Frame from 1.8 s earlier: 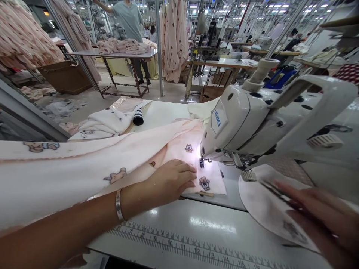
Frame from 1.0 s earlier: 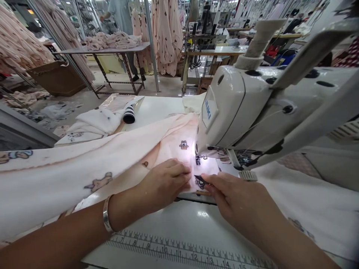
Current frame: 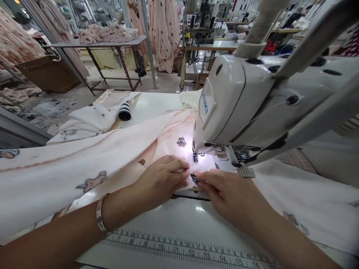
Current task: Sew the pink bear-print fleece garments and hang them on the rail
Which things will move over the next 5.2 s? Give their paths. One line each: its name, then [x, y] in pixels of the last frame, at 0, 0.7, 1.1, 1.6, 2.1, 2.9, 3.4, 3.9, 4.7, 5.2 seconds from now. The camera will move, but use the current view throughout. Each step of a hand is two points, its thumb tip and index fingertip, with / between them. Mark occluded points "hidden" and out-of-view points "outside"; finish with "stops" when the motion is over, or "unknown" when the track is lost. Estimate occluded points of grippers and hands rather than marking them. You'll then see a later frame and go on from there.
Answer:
black thread snips: [197, 179] [197, 175] [197, 176] [197, 175] [196, 177] [196, 179] outside hidden hidden hidden
pink bear-print fleece garment: [93, 166] [93, 165] [93, 166] [93, 166] [95, 164] [93, 165] [128, 152] [70, 170] [73, 170] [78, 168]
left hand: [191, 180]/[193, 177] [189, 180]/[193, 172] [187, 178]/[192, 171] [189, 179]/[193, 172] [189, 179]/[194, 175] [189, 179]/[194, 175] [190, 183]/[197, 177] [194, 180]/[194, 175] [194, 172]/[192, 169] [193, 174]/[191, 167]
right hand: [206, 182]/[198, 179] [212, 180]/[200, 173] [210, 180]/[200, 174] [207, 180]/[197, 175] [203, 179]/[194, 175] [206, 182]/[196, 178] outside [270, 213]/[260, 192] [202, 178]/[197, 178] [203, 181]/[199, 185]

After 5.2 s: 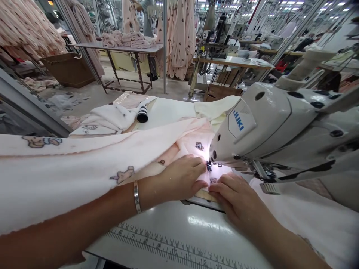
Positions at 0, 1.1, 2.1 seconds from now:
pink bear-print fleece garment: [101, 163] [107, 162] [91, 165]
left hand: [208, 183]/[205, 175] [212, 183]/[204, 185] [208, 169]/[203, 171]
right hand: [217, 192]/[212, 195] [237, 173]/[227, 175] [226, 177]/[219, 168]

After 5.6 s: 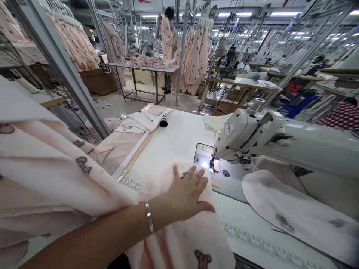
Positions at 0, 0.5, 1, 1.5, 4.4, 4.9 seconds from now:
pink bear-print fleece garment: [98, 191] [115, 182] [124, 203] [119, 201] [142, 195] [150, 207]
rounded pink fleece pocket piece: [294, 213] [294, 213] [258, 214] [221, 214] [199, 223] [197, 212]
left hand: [214, 204]/[207, 178] [222, 198]/[215, 172] [253, 238]/[239, 194] [194, 201]/[190, 199] [215, 186]/[213, 178] [216, 182]/[215, 169]

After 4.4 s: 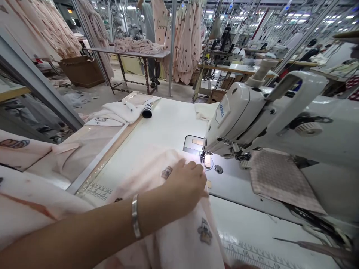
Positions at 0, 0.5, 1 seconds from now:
pink bear-print fleece garment: [112, 205] [121, 221] [136, 190]
rounded pink fleece pocket piece: [188, 228] [183, 210] [190, 179]
left hand: [205, 186]/[203, 176] [206, 182]/[206, 166] [221, 239]/[202, 236]

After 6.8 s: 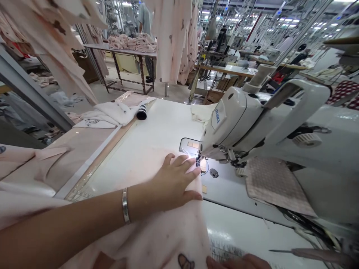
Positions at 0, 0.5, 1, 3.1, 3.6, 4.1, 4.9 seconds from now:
pink bear-print fleece garment: [126, 232] [125, 201] [121, 209] hidden [44, 268] [73, 253] [82, 251]
rounded pink fleece pocket piece: [177, 228] [180, 207] [177, 173] hidden hidden hidden hidden
left hand: [203, 194]/[201, 170] [200, 250]/[205, 209] [187, 181]/[194, 166] unknown

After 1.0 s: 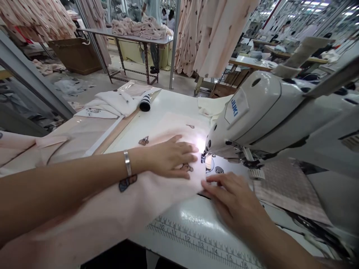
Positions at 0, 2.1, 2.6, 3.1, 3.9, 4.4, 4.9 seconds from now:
pink bear-print fleece garment: [121, 202] hidden outside [66, 251] [79, 243] [77, 254] [97, 236]

